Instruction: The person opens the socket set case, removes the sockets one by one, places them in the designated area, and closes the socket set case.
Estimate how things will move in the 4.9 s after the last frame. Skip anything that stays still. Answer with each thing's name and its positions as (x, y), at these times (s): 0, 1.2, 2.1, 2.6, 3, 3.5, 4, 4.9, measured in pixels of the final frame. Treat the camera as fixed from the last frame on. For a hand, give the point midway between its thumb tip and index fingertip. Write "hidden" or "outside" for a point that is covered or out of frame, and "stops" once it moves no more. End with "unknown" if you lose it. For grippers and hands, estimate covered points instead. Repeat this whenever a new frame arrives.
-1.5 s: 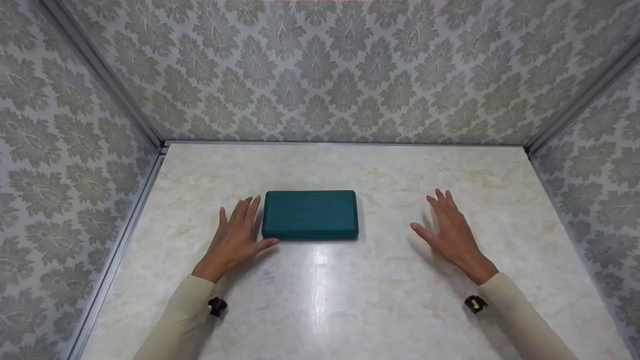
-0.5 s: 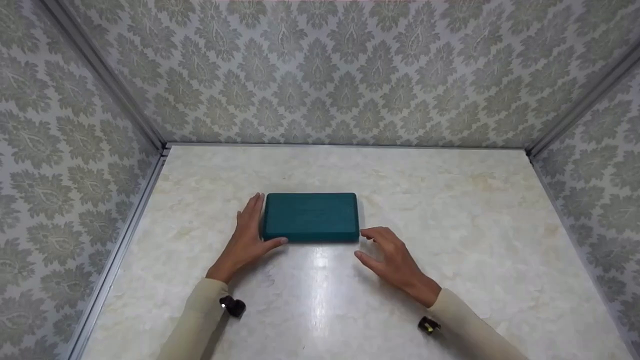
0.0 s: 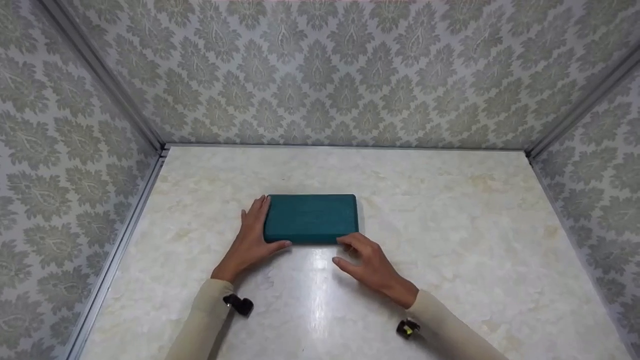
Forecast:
right hand: (330, 248) (311, 253) (306, 249) (308, 241) (309, 237) (309, 236) (310, 237) (309, 241)

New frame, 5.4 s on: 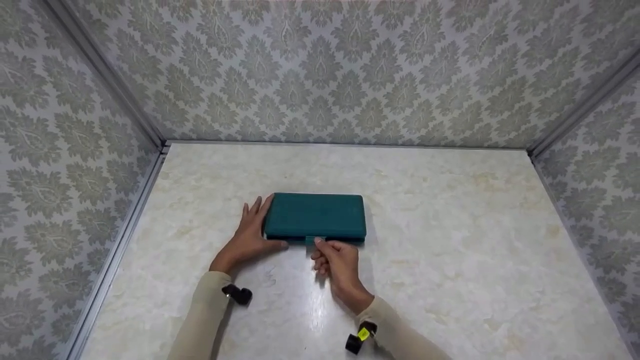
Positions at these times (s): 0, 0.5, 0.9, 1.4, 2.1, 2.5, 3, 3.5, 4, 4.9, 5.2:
left hand: (276, 216) (274, 210) (272, 208) (273, 209) (275, 225) (278, 227) stops
right hand: (309, 243) (311, 242) (345, 228) (355, 223) (360, 202) (360, 180) (361, 171) (360, 166) (357, 167) (354, 180) (356, 177)

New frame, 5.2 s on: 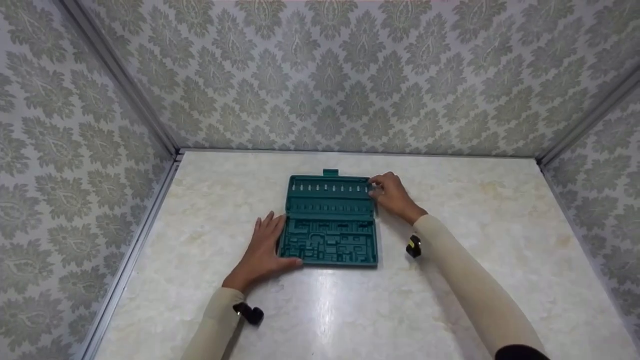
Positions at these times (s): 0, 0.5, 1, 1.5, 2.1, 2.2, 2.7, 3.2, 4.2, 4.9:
small metal bit socket: (366, 189) (366, 189) (368, 187) (368, 188) (372, 185) (373, 185) (376, 182) (415, 198) (450, 218) (452, 220)
right hand: (364, 185) (361, 187) (360, 185) (361, 184) (361, 187) (362, 187) (369, 180) (407, 197) (441, 216) (443, 218)

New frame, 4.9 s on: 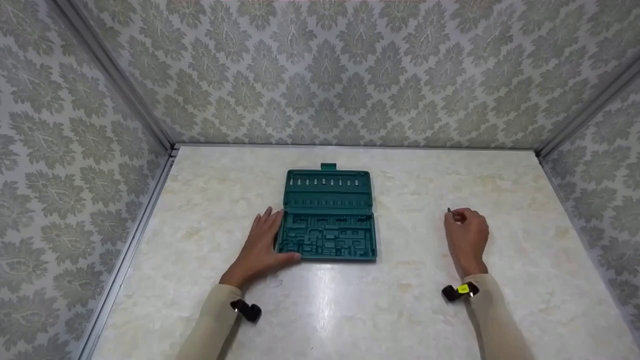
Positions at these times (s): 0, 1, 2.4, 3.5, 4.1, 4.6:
small metal bit socket: (357, 182) (357, 182) (357, 182) (357, 180) (373, 173) (415, 188)
right hand: (442, 212) (393, 189) (350, 179) (351, 179) (367, 171) (407, 187)

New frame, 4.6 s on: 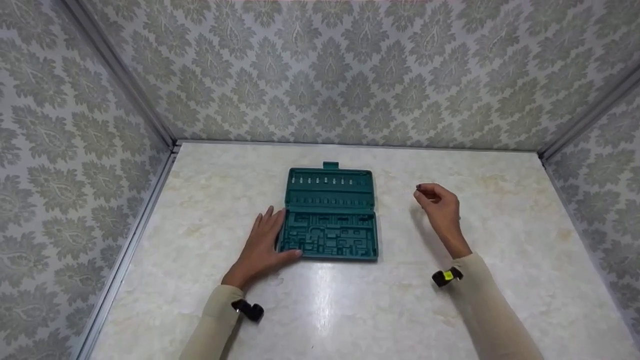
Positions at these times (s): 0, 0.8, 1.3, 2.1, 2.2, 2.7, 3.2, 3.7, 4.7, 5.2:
small metal bit socket: (418, 188) (460, 207) (463, 211) (406, 208) (401, 207) stops
right hand: (409, 187) (451, 206) (455, 210) (400, 207) (394, 206) (391, 205) (389, 199) (364, 186) (341, 180) (341, 179)

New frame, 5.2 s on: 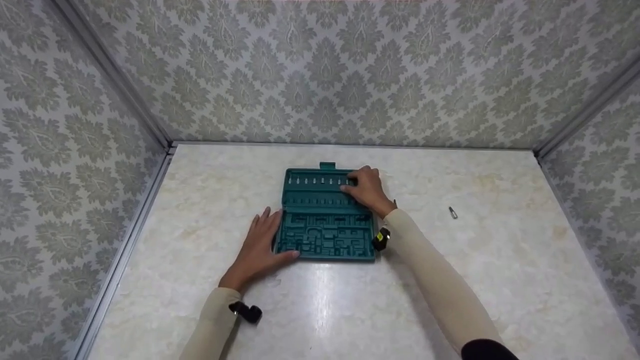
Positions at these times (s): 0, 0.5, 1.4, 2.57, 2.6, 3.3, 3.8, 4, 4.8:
small metal bit socket: (347, 181) (348, 181) (372, 165) (408, 201) (408, 201) (402, 204) (400, 205) (400, 205) hidden
right hand: (338, 179) (342, 178) (364, 165) (400, 201) (400, 201) (395, 205) (395, 205) (395, 204) (382, 193)

